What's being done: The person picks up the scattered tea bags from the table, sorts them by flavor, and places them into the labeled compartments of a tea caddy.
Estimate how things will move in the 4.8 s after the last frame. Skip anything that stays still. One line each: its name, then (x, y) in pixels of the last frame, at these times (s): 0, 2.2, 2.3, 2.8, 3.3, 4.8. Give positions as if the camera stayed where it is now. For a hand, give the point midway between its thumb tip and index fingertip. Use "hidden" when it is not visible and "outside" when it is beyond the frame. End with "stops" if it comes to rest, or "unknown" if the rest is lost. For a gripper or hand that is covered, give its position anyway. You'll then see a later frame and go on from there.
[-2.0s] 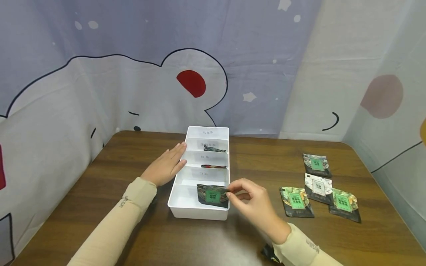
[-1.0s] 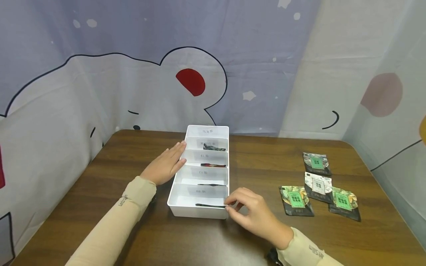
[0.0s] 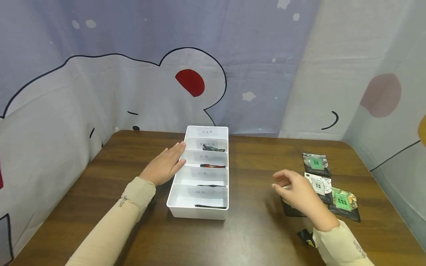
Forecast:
green and yellow tea bag: (292, 208) hidden (291, 200) (283, 194) (269, 182) (241, 128)

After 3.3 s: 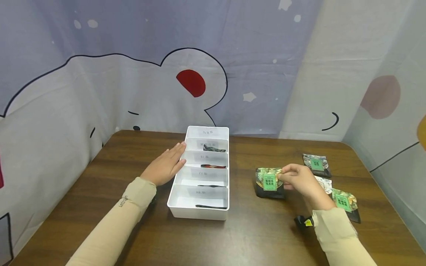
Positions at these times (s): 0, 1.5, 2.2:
green and yellow tea bag: (270, 183) (242, 129) (220, 125)
right hand: (274, 175) (250, 129) (229, 124)

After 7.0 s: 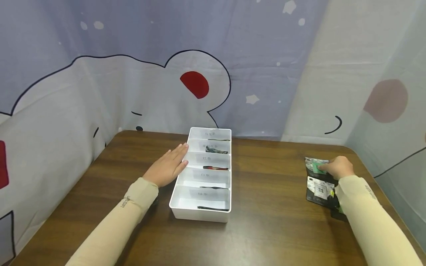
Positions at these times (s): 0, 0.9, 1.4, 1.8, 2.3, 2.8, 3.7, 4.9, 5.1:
dark tea bag with green label: (318, 168) (316, 165) (309, 162) (302, 159) (290, 153) (274, 152) (242, 170) (215, 196) (215, 197)
right hand: (321, 168) (323, 162) (317, 158) (311, 155) (300, 149) (286, 148) (257, 163) (227, 188) (227, 191)

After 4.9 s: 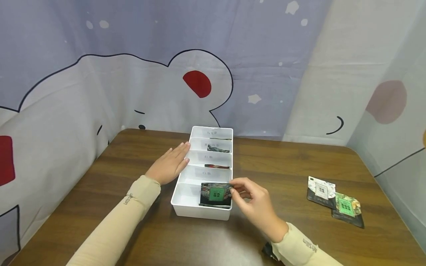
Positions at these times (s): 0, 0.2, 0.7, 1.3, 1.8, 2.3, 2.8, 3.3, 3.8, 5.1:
dark tea bag with green label: (216, 194) (216, 195) (212, 202) stops
white and black tea bag: (322, 191) (322, 191) (322, 191) (322, 191) (322, 191) (322, 191) (322, 191) (321, 190) (321, 190) (302, 177)
right hand: (228, 186) (228, 189) (231, 196) (250, 180) (275, 171) (295, 174) (310, 182) (320, 185) (326, 184) (310, 170)

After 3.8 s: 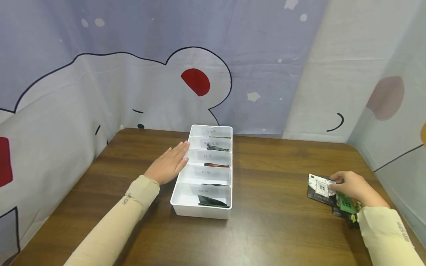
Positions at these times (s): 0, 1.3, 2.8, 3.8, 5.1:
white and black tea bag: (322, 189) (304, 177) (272, 159) (231, 163) (217, 180)
right hand: (326, 182) (311, 168) (285, 154) (246, 160) (229, 180)

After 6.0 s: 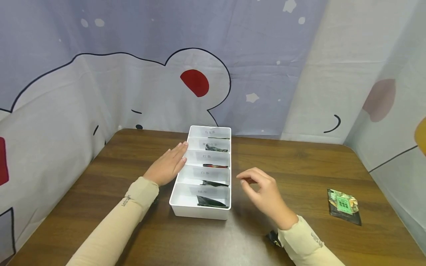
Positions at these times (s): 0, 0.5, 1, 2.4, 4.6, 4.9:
green and yellow tea bag: (343, 206) (343, 206) (343, 206) hidden (326, 201) (319, 195)
right hand: (238, 178) (262, 172) (291, 170) unknown

